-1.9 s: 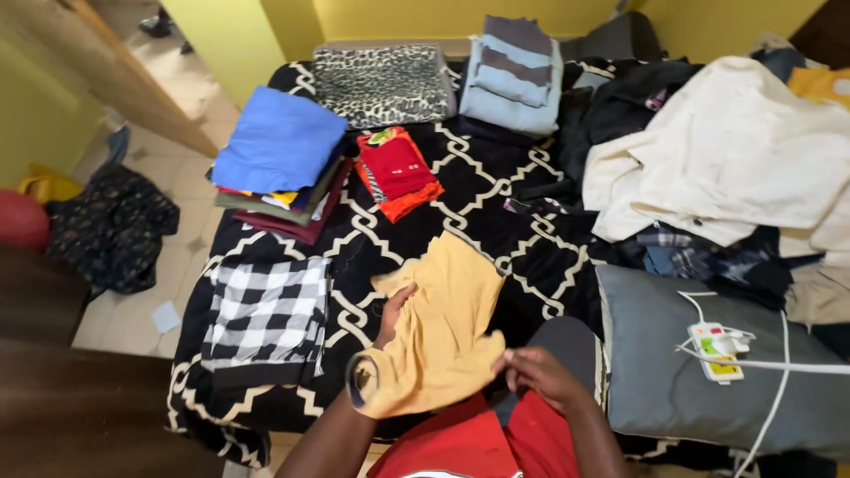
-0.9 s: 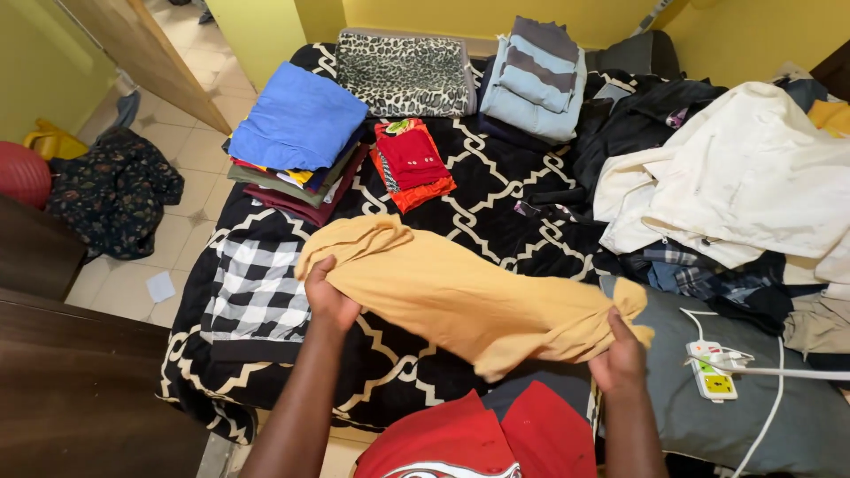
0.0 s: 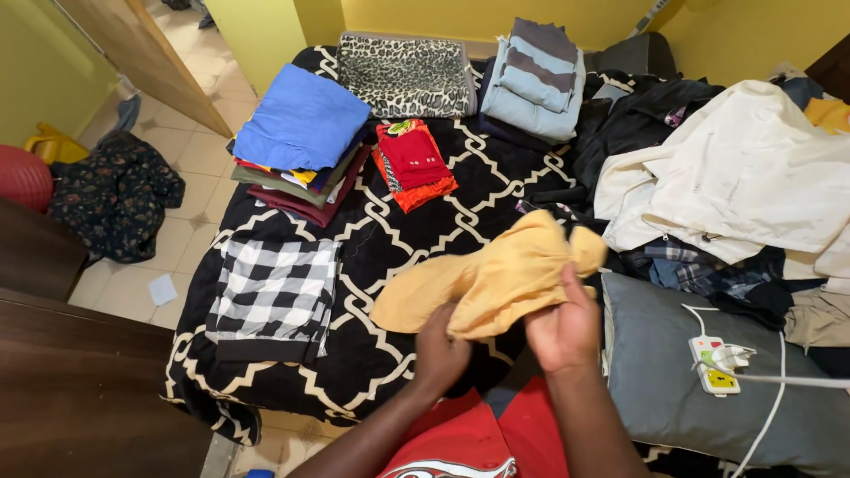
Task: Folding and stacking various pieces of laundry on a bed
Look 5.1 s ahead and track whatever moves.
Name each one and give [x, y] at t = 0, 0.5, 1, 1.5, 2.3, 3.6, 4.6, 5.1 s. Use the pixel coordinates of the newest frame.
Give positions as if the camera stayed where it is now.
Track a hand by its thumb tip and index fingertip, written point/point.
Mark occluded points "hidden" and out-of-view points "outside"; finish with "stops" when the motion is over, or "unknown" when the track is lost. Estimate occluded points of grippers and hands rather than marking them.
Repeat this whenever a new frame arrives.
pale yellow t-shirt: [494, 279] [488, 301] [464, 325] [460, 327] [447, 334] [423, 297] [491, 251] [469, 263]
left hand: [458, 337]/[466, 304] [431, 284]/[447, 268] [460, 298]/[483, 291] [449, 294]/[465, 284] [400, 323]/[411, 319] [391, 236]/[388, 222] [307, 199]/[305, 188] [321, 191]/[323, 179]
right hand: [566, 264]/[550, 242] [574, 295]/[539, 286] [461, 339]/[473, 298] [477, 337]/[481, 331] [505, 343]/[497, 340] [477, 336]/[473, 326] [702, 256]/[742, 238] [700, 252]/[741, 236]

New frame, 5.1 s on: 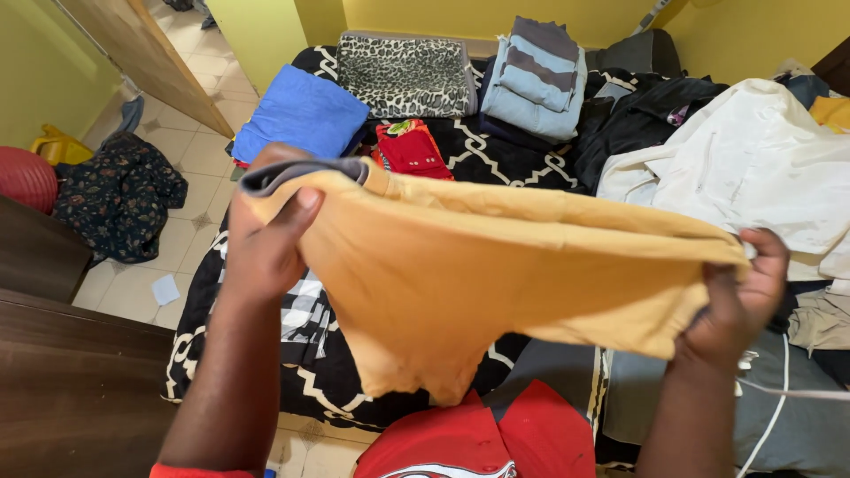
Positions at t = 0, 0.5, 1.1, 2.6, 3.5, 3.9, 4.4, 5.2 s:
pale yellow t-shirt: [465, 266] [521, 130] [446, 287] [441, 282] [440, 307] [454, 303] stops
left hand: [313, 193]/[316, 181] [421, 34]/[430, 26] [357, 331]/[362, 322] [395, 361]/[397, 366] [371, 381]/[369, 369] [407, 296]/[405, 289] [414, 325]/[403, 310] [403, 339]/[390, 335]
right hand: [703, 255]/[746, 239] [759, 127]/[797, 127] [518, 383]/[510, 372] [423, 403]/[413, 354] [434, 398]/[416, 387] [463, 338]/[462, 315] [466, 350]/[484, 344] [470, 358]/[484, 333]

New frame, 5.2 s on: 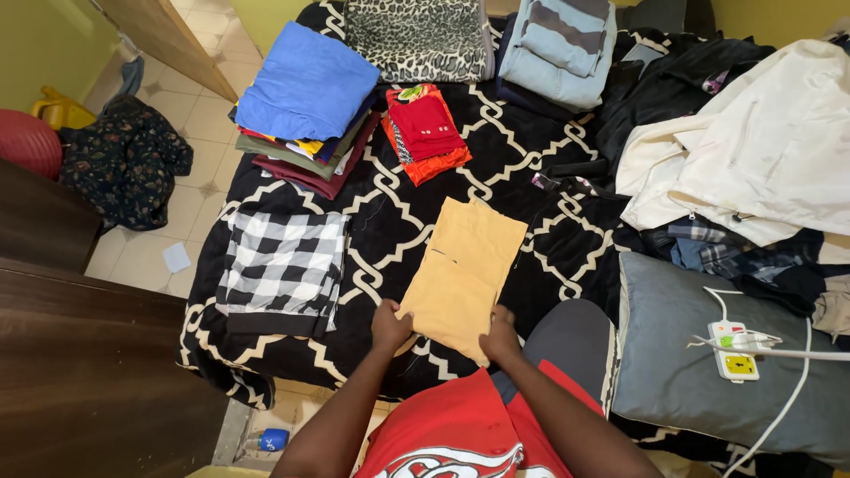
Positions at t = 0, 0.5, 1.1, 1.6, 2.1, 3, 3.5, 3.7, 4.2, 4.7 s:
pale yellow t-shirt: [462, 279] [463, 269] [452, 310] [455, 301] [456, 304] [450, 322] [440, 314] [406, 283] [316, 39] [313, 86]
left hand: [411, 313]/[398, 309] [433, 321]/[433, 325] [406, 348]/[403, 304] [413, 310]/[413, 307] [418, 310]/[403, 300] [423, 308]/[435, 313] [416, 318]/[419, 311] [388, 283]/[382, 273] [303, 49]/[304, 34] [289, 154]/[287, 151]
right hand: [479, 334]/[494, 308] [453, 358]/[444, 316] [460, 368]/[448, 359] [495, 287]/[500, 272] [470, 314]/[492, 323] [479, 326]/[482, 327] [479, 324]/[477, 318] [479, 320]/[470, 310] [488, 297]/[483, 292] [487, 287]/[480, 284]

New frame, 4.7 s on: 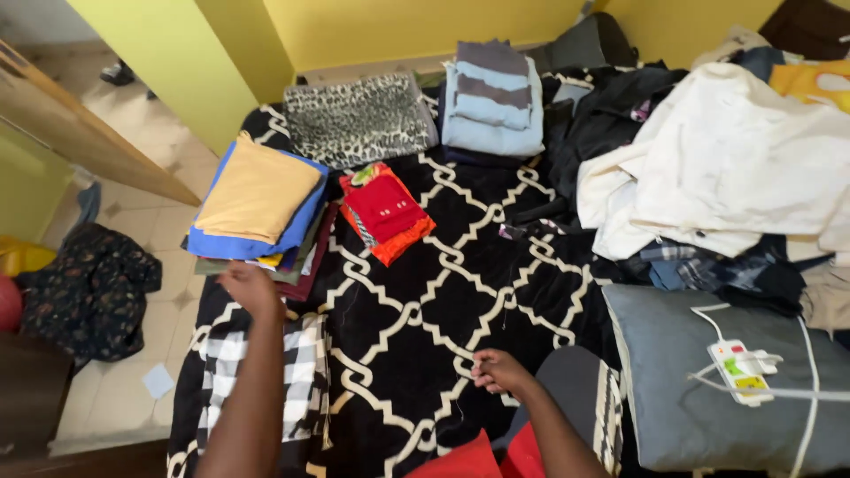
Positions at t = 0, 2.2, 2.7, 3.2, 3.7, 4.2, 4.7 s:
beige t-shirt: [831, 300] [831, 300] outside outside [481, 324] [463, 350] [447, 375]
right hand: [480, 363]/[473, 359] outside outside outside outside/[803, 330] [553, 422]/[555, 428] [504, 391]/[500, 354]

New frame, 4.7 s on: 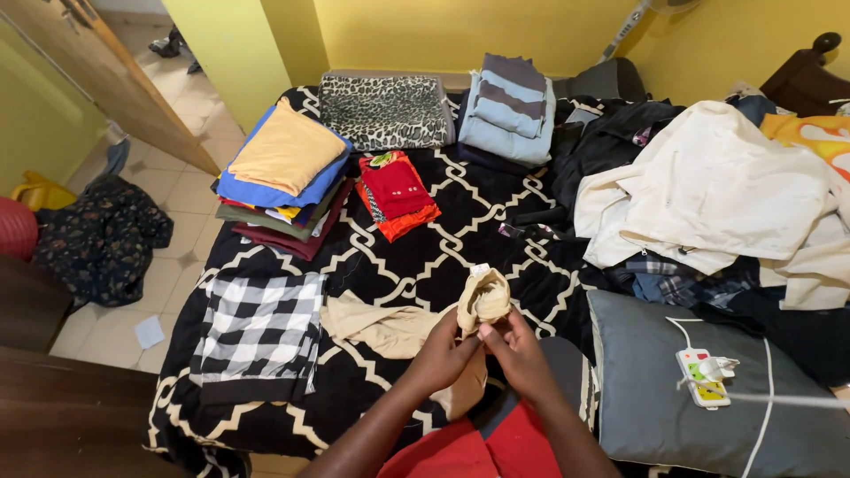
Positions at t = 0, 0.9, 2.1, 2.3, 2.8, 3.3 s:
beige t-shirt: [432, 329] [465, 314] [490, 269] [484, 270] [460, 317] [446, 382]
left hand: [482, 330]/[488, 307] [410, 277]/[420, 268] [297, 247]/[318, 223] [248, 232]/[267, 202] [249, 263]/[239, 286] [348, 350]/[353, 349]
right hand: [481, 326]/[482, 302] [567, 288]/[551, 276] [707, 239]/[709, 207] [739, 223]/[742, 201] [684, 262]/[683, 260] [539, 333]/[538, 339]

